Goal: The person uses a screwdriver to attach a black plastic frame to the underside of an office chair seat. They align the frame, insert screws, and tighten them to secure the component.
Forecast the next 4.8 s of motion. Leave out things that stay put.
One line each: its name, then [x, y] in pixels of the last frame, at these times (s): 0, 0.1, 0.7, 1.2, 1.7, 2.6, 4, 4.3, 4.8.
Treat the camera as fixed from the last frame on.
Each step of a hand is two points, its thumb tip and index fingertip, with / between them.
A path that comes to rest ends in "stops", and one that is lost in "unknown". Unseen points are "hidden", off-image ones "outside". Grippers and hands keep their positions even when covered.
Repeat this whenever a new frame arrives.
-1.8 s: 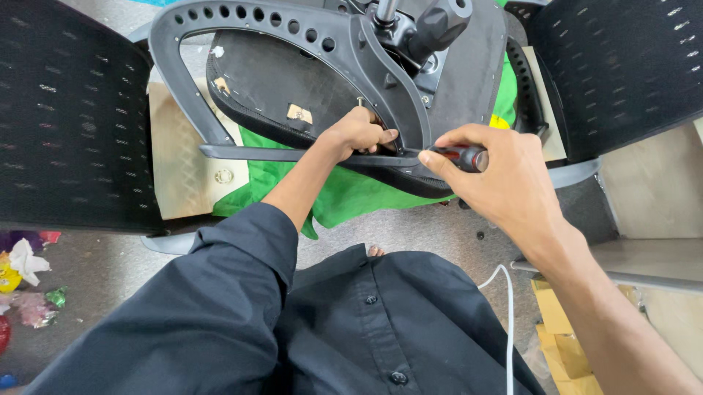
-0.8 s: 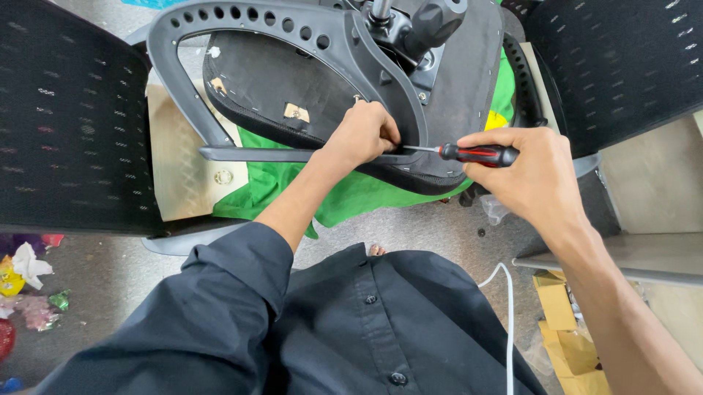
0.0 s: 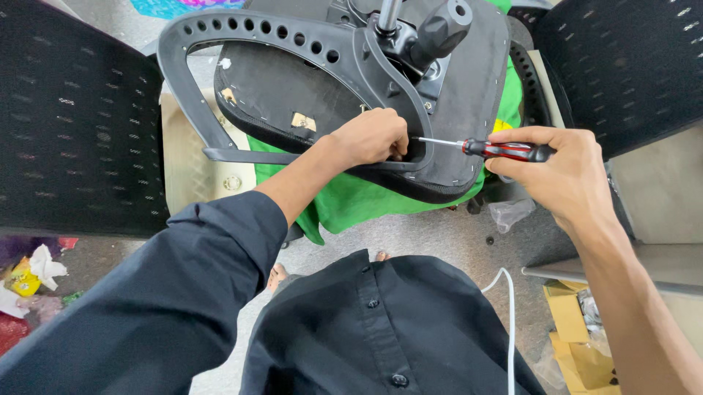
red and black screwdriver: [485, 148] [482, 146] [451, 137] [447, 133] stops
left hand: [389, 151]/[403, 150] [391, 151]/[404, 151] [390, 151]/[393, 154] [409, 156]/[395, 135] [406, 155]/[396, 140] [396, 152]/[393, 152] [335, 117]/[324, 118] [313, 106]/[309, 106] [307, 119]/[302, 121]
right hand: [496, 165]/[498, 140] [491, 163]/[495, 135] [457, 150]/[461, 124] [453, 145]/[455, 120] [454, 143]/[455, 120] [454, 144]/[455, 120] [456, 143]/[459, 118] stops

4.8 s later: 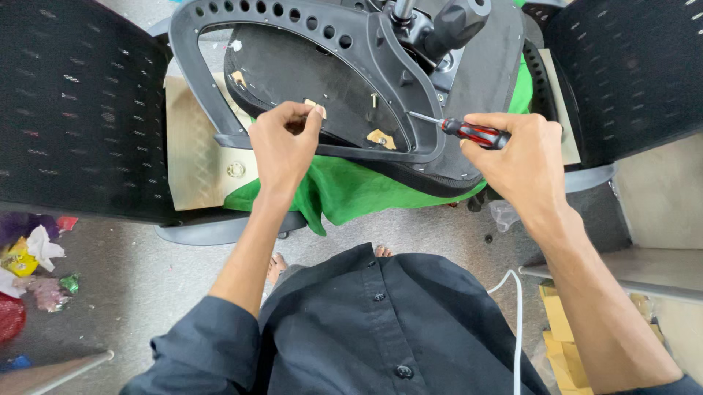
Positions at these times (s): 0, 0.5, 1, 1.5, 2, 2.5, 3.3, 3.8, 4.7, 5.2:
red and black screwdriver: [459, 128] [456, 127] [465, 114] [473, 118] [468, 123] [445, 124] [444, 120] [437, 124] stops
black plastic armrest frame with holes: [362, 50] [358, 47] [361, 57] [404, 110] [413, 144] [410, 145] [414, 143] stops
left hand: [317, 109]/[311, 111] [324, 135]/[318, 145] [320, 131]/[316, 130] [315, 159]/[300, 135] [310, 173]/[299, 146] [321, 165]/[258, 124] [396, 143]/[390, 147] [400, 145]/[385, 162] [400, 145]/[385, 160] [402, 149]/[384, 170]
right hand: [466, 144]/[473, 119] [462, 141]/[470, 116] [473, 131]/[482, 106] [476, 133]/[491, 115] [466, 134]/[483, 116] [433, 131]/[453, 109] [429, 131]/[444, 105] [428, 135]/[440, 110] [425, 136]/[434, 112] [438, 138]/[425, 125]

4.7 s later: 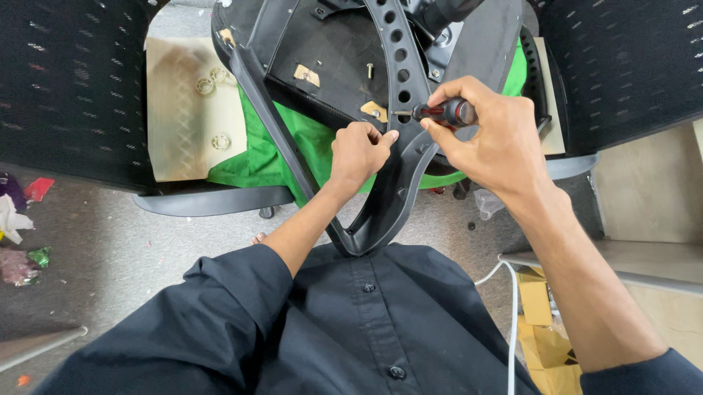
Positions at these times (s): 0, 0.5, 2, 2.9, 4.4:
left hand: [395, 134]/[378, 148] [396, 138]/[377, 158] [397, 147]/[383, 158] [396, 149]/[379, 161] [392, 150]/[386, 158]
right hand: [425, 123]/[435, 98] [437, 126]/[425, 112] [419, 117]/[431, 101] [422, 128]/[421, 100] [414, 120]/[415, 91]

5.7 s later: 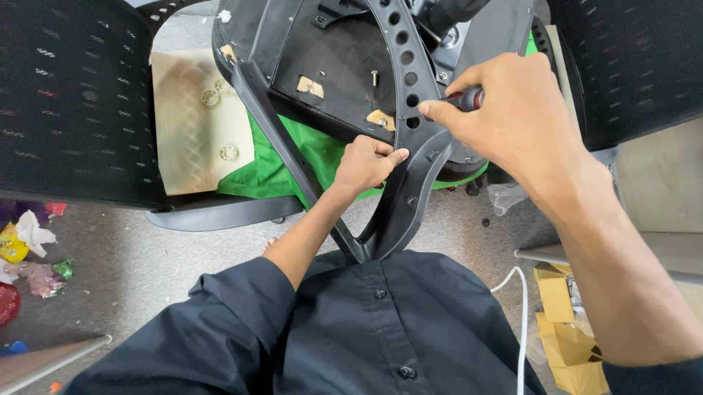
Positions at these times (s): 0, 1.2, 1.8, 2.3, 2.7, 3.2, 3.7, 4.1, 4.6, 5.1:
red and black screwdriver: [448, 104] [443, 120] [443, 109] [448, 108] [441, 119] [443, 113] [442, 112] [441, 123] [449, 105] [440, 116]
right hand: [423, 108]/[451, 86] [434, 142]/[423, 114] [438, 118]/[436, 90] [434, 108]/[447, 101] [447, 136]/[429, 106] [439, 124]/[435, 97] [421, 129]/[435, 98] [443, 142]/[427, 116] [427, 116]/[447, 87] [427, 140]/[428, 105]

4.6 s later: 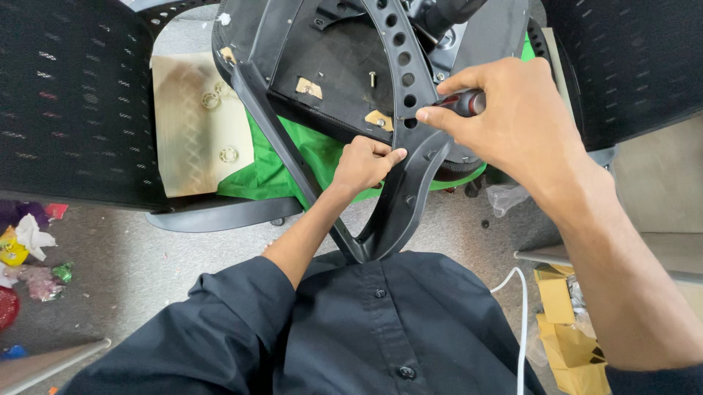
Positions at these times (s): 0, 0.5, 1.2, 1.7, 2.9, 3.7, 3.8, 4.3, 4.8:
red and black screwdriver: [448, 106] [439, 118] [438, 119] [440, 108] [444, 114] stops
right hand: [426, 118]/[446, 89] [426, 141]/[427, 107] [430, 142]/[424, 108] [427, 124]/[439, 93] [424, 130]/[437, 104] [442, 128]/[432, 96] [434, 134]/[436, 99] [444, 108]/[449, 84] [434, 128]/[438, 105]

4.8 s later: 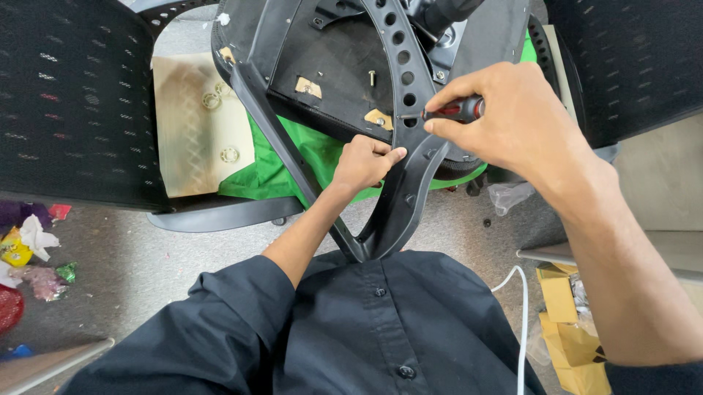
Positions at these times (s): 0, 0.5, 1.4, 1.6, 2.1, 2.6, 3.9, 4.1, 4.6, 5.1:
right hand: [433, 127]/[437, 103] [440, 111]/[444, 85] [437, 102]/[448, 88] [439, 119]/[446, 93] [438, 89]/[458, 101] [443, 125]/[439, 99] [427, 98]/[444, 98] [433, 103]/[444, 100] [435, 111]/[462, 93] [440, 127]/[433, 105]

